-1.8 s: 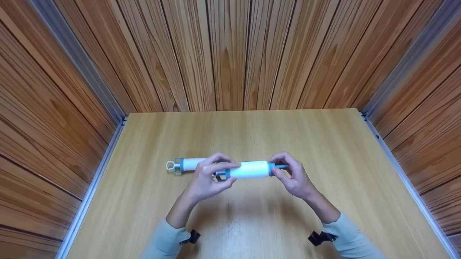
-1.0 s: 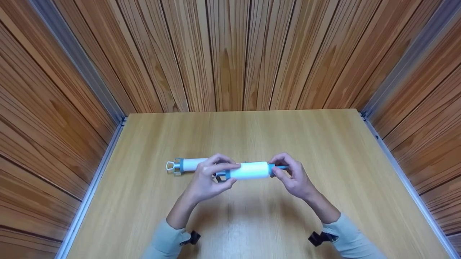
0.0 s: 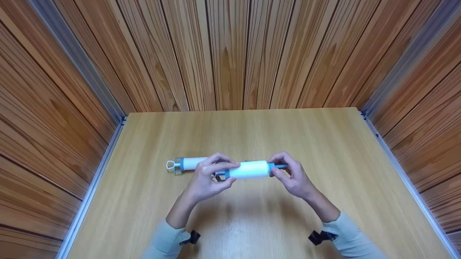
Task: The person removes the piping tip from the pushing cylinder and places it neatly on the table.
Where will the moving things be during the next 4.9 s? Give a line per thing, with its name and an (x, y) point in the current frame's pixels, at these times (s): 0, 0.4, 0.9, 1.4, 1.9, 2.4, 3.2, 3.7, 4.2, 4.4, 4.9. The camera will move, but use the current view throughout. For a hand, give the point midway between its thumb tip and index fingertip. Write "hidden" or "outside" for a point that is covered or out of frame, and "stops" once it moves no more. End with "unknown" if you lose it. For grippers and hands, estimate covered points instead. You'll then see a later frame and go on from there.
white piping cylinder with plunger: (243, 170) (244, 170) (243, 170) (243, 170) (243, 169) (243, 170) (241, 169) (235, 168) (224, 168) (219, 167) (211, 165)
left hand: (241, 172) (241, 172) (241, 173) (241, 173) (241, 172) (241, 173) (239, 172) (232, 171) (221, 170) (217, 169) (208, 168)

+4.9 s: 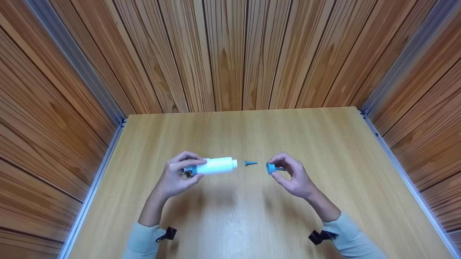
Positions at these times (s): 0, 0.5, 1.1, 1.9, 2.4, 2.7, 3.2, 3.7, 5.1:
white piping cylinder with plunger: (210, 166) (207, 168) (204, 173) (199, 179) (198, 182) (196, 185) stops
left hand: (208, 169) (204, 172) (202, 177) (198, 181) (197, 184) (196, 186) (193, 184) stops

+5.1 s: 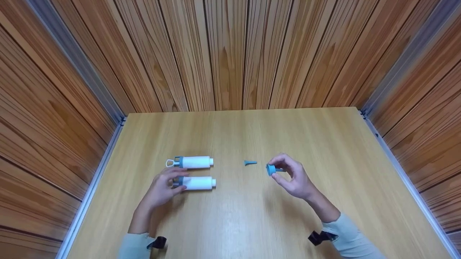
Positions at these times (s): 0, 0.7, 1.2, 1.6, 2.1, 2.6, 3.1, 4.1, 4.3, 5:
long blue piping tip: (279, 170) (279, 172) (277, 172) (275, 171) (269, 170) (265, 164) (262, 163) (259, 164) (258, 164) (256, 162)
blue screw ring: (271, 170) (271, 170) (269, 170) (267, 169) (261, 167) (257, 162) (255, 161) (252, 162) (251, 161) (249, 159)
left hand: (192, 181) (203, 174) (211, 168) (222, 168) (234, 164) (244, 160) (250, 161) (253, 163) (253, 162) (250, 159)
right hand: (273, 170) (274, 171) (272, 171) (270, 170) (265, 168) (262, 163) (259, 162) (256, 163) (257, 163) (261, 164)

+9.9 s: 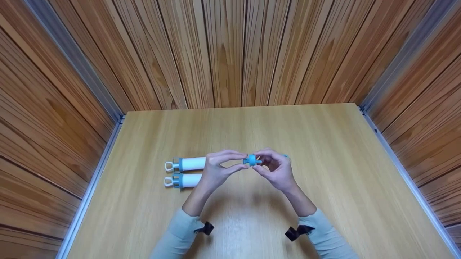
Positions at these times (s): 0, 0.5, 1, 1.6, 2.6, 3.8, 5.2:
long blue piping tip: (254, 160) (251, 161) (250, 160) (252, 159) (257, 166) (253, 175) (253, 179)
blue screw ring: (251, 160) (253, 159) (261, 159) (274, 155) (286, 165) (288, 178) (288, 179)
left hand: (250, 162) (249, 162) (248, 161) (251, 159) (256, 166) (253, 176) (253, 178)
right hand: (258, 162) (259, 162) (266, 161) (280, 157) (291, 167) (292, 179) (291, 179)

